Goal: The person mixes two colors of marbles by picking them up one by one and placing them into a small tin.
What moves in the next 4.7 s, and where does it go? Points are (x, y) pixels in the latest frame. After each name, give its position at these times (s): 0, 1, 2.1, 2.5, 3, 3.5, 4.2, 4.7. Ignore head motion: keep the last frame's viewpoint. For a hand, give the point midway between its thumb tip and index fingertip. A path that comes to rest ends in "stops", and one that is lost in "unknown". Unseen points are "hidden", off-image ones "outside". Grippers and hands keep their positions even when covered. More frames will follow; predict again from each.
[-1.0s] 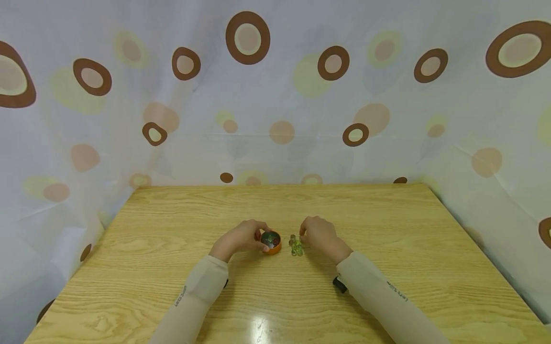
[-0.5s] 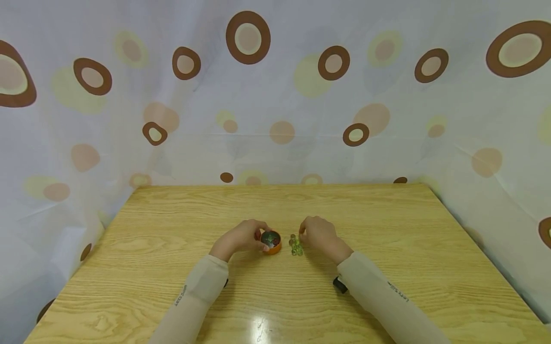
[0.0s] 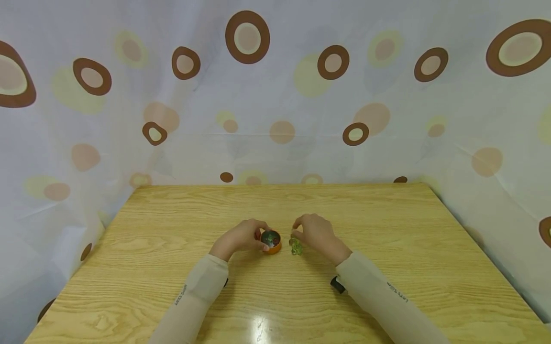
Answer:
green glass marble: (294, 232) (275, 234) hidden hidden hidden hidden hidden hidden
right hand: (298, 230) (281, 232) (285, 228) (290, 226) (293, 226) (296, 229) stops

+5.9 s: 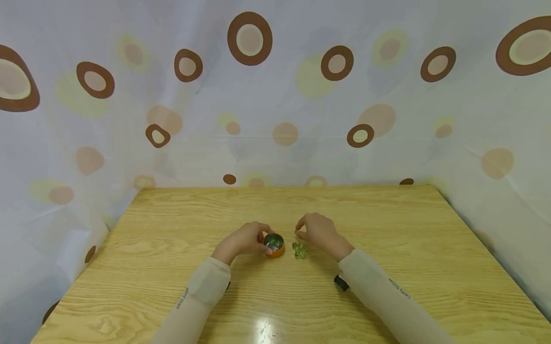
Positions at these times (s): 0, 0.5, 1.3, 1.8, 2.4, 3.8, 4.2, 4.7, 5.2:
yellow glass marble: (297, 233) (288, 231) (278, 235) (275, 237) (274, 239) hidden hidden hidden hidden
right hand: (301, 231) (293, 229) (283, 235) (280, 235) (280, 239) (300, 233) (303, 236) (305, 239) (305, 240)

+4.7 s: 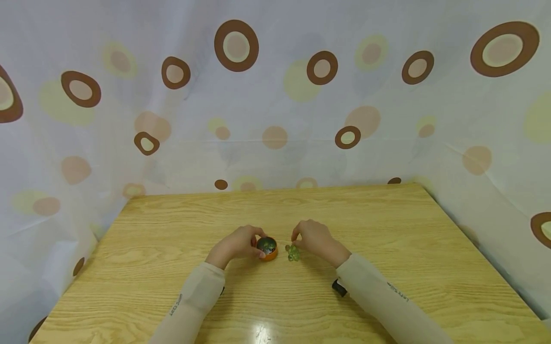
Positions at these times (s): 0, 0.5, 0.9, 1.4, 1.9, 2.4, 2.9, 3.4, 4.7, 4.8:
green glass marble: (294, 245) (294, 244) (295, 244) (297, 244) (296, 242) (287, 235) (280, 234) (271, 239) hidden hidden
right hand: (297, 241) (297, 242) (298, 241) (300, 242) (299, 239) (291, 233) (284, 233) (277, 237) (279, 235) (281, 234)

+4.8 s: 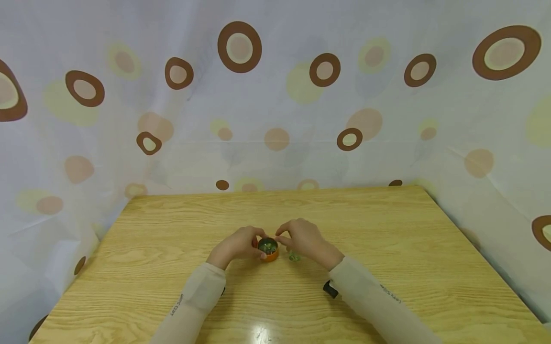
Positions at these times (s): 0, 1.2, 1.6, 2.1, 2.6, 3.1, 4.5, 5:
amber glass marble: hidden (289, 247) (289, 246) (290, 244) (290, 244) (290, 243) (276, 241) (273, 243)
right hand: (282, 235) (292, 242) (292, 244) (294, 243) (293, 242) (293, 241) (280, 239) (279, 240)

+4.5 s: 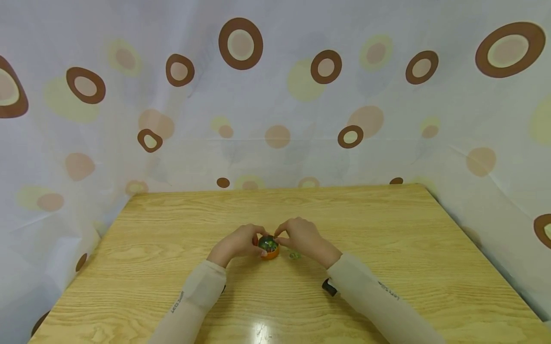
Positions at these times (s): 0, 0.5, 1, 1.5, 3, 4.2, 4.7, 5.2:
green glass marble: (290, 248) (290, 248) (290, 248) (290, 248) (289, 243) (275, 238) stops
right hand: (281, 236) (279, 237) (283, 233) (290, 237) (293, 241) (279, 236) stops

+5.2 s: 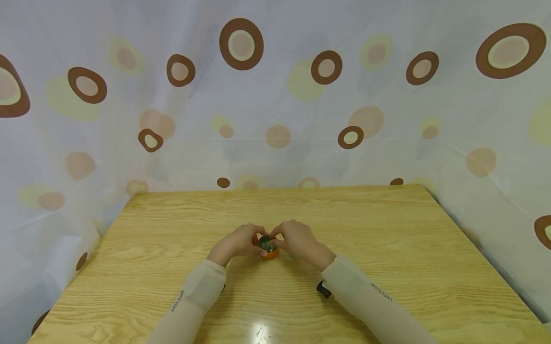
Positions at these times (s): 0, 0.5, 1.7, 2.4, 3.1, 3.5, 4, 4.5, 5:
green glass marble: (292, 256) (292, 256) (292, 256) (291, 253) (288, 248) (281, 241) (274, 240) (268, 242) hidden
right hand: (276, 238) (283, 233) (294, 248) (296, 253) (292, 247) (286, 238) (279, 239) (275, 240) (279, 237)

